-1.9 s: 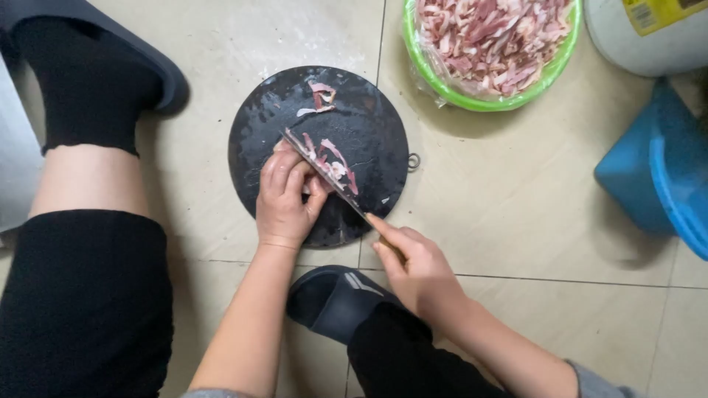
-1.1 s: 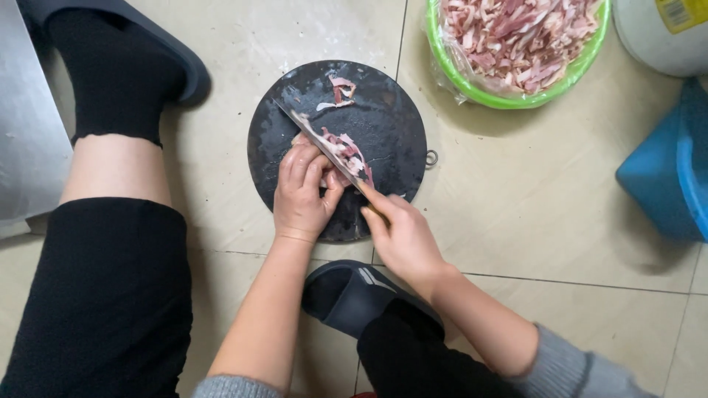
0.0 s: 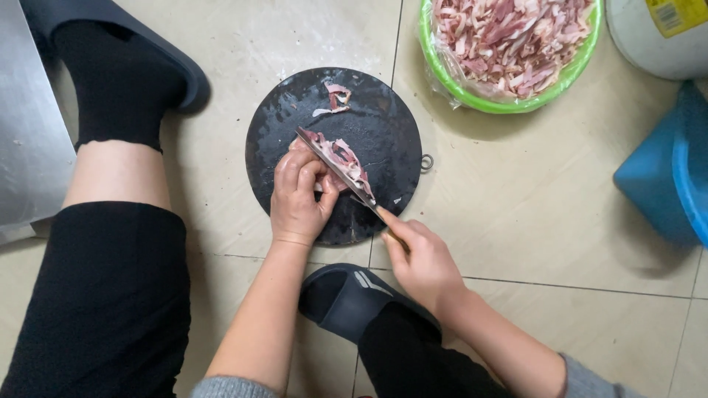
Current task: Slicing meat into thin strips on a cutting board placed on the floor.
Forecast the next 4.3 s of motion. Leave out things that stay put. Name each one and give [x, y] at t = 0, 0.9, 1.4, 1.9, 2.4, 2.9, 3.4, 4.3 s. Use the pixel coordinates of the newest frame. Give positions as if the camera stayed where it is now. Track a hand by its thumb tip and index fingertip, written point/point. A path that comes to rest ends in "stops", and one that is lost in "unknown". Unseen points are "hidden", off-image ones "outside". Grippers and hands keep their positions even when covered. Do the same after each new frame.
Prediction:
kitchen knife with wooden handle: [354, 187] [366, 205] [322, 165] [328, 170] [336, 175] [337, 175] [352, 188] [404, 195]
small pile of meat strips: [346, 160] [346, 160] [346, 160] [346, 160] [346, 160] [346, 160] [346, 160] [362, 152]
left hand: [330, 177]/[322, 171] [325, 178]/[319, 159] [328, 175]/[321, 168] [328, 176]/[323, 166] [329, 176]/[325, 168] [329, 176]/[326, 167] [329, 176]/[325, 168] [296, 132]/[275, 129]
right hand: [386, 239]/[379, 210] [409, 265]/[398, 231] [363, 219]/[353, 187] [364, 222]/[357, 193] [370, 221]/[361, 194] [375, 227]/[366, 198] [385, 238]/[375, 209] [430, 243]/[422, 221]

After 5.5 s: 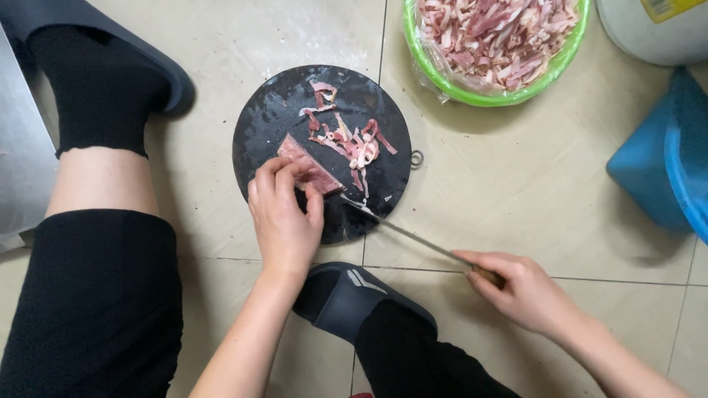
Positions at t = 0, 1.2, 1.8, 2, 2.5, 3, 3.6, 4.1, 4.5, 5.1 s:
kitchen knife with wooden handle: [423, 242] [354, 207] [340, 199] [307, 167] [339, 196] [346, 198] [336, 189] [332, 187] [361, 207] [332, 194]
right hand: [475, 279]/[452, 257] [395, 264]/[387, 229] [377, 252]/[368, 219] [346, 217]/[338, 189] [375, 245]/[366, 215] [378, 246]/[369, 216] [371, 238]/[361, 210] [368, 237]/[358, 207] [394, 260]/[385, 224] [377, 249]/[366, 220]

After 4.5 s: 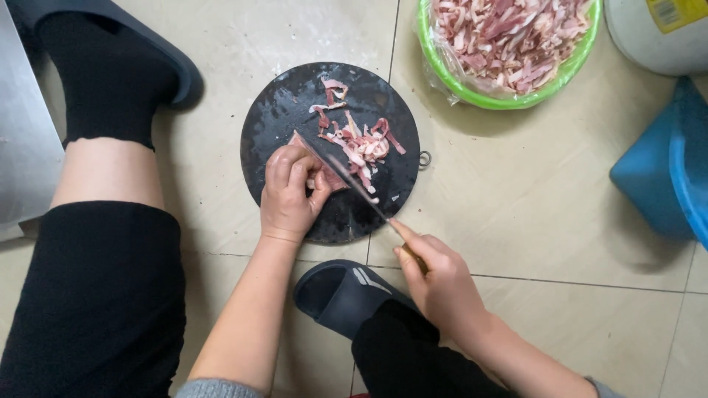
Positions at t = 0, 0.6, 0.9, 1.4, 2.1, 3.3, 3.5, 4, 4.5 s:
kitchen knife with wooden handle: [370, 202] [341, 189] [316, 164] [325, 169] [347, 192] [364, 198] [361, 202] [353, 196] [338, 187]
right hand: [401, 257]/[393, 221] [385, 245]/[374, 216] [355, 218]/[346, 188] [362, 220]/[354, 194] [379, 242]/[372, 214] [397, 253]/[389, 221] [402, 261]/[391, 226] [391, 255]/[383, 222] [374, 241]/[366, 210]

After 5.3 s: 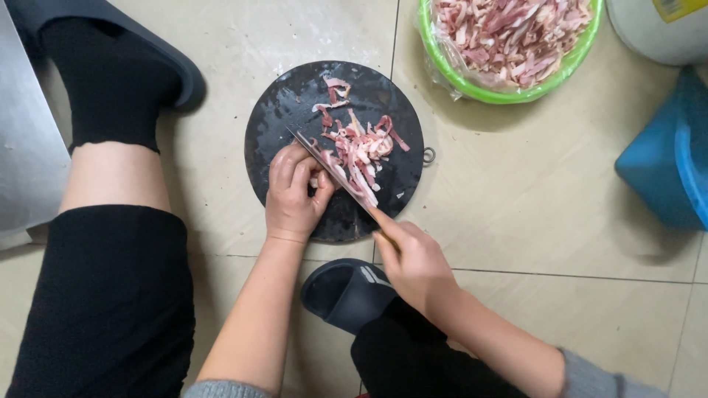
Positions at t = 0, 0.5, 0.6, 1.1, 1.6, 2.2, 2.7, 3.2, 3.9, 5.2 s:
kitchen knife with wooden handle: [345, 186] [346, 187] [329, 171] [379, 205] [354, 185] [346, 193] [349, 196] [341, 188] [352, 197] [358, 206]
right hand: [377, 238]/[369, 209] [376, 238]/[370, 209] [360, 222]/[354, 191] [408, 252]/[403, 225] [380, 226]/[369, 193] [384, 247]/[376, 215] [383, 251]/[372, 215] [373, 240]/[366, 210] [383, 249]/[375, 218] [395, 263]/[387, 227]

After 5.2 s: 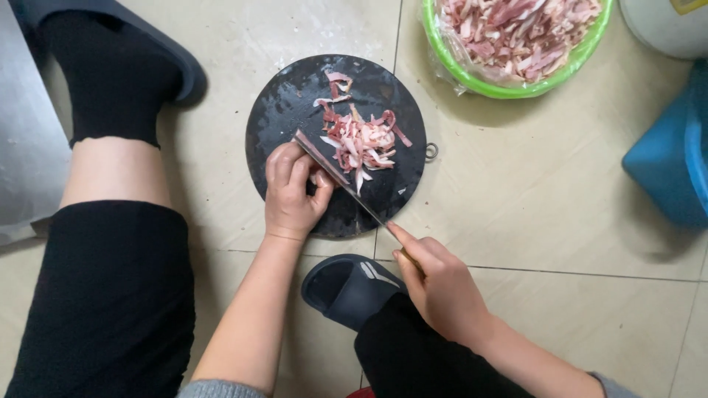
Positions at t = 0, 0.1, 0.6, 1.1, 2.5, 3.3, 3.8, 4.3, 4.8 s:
kitchen knife with wooden handle: [362, 203] [362, 203] [352, 190] [354, 197] [356, 195] [385, 211] [366, 210] [366, 208] [323, 160]
left hand: [320, 174]/[314, 157] [321, 174]/[315, 156] [325, 176]/[318, 160] [322, 178]/[316, 168] [328, 181]/[323, 170] [327, 177]/[323, 168] [330, 176]/[317, 155] [324, 178]/[319, 164] [323, 181]/[319, 165]
right hand: [401, 261]/[392, 225] [403, 263]/[394, 226] [392, 249]/[381, 215] [395, 256]/[385, 223] [393, 252]/[385, 222] [423, 265]/[411, 234] [414, 273]/[402, 236] [413, 270]/[401, 235] [362, 220]/[352, 188]

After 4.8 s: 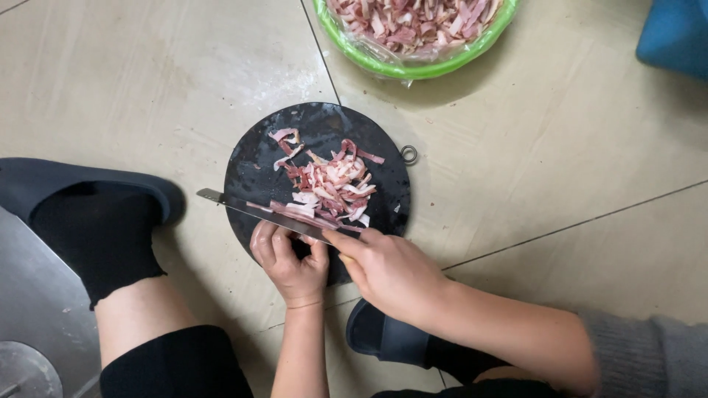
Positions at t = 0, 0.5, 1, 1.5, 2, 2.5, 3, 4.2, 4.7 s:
kitchen knife with wooden handle: [290, 223] [331, 236] [345, 242] [313, 228] [390, 232] [344, 249] [349, 249] [332, 240] [288, 219]
right hand: [352, 262]/[331, 234] [396, 276]/[374, 248] [409, 285]/[387, 258] [375, 267]/[353, 238] [443, 274]/[417, 241] [414, 289]/[391, 261] [418, 291]/[396, 263] [393, 278]/[369, 250] [344, 251]/[327, 233]

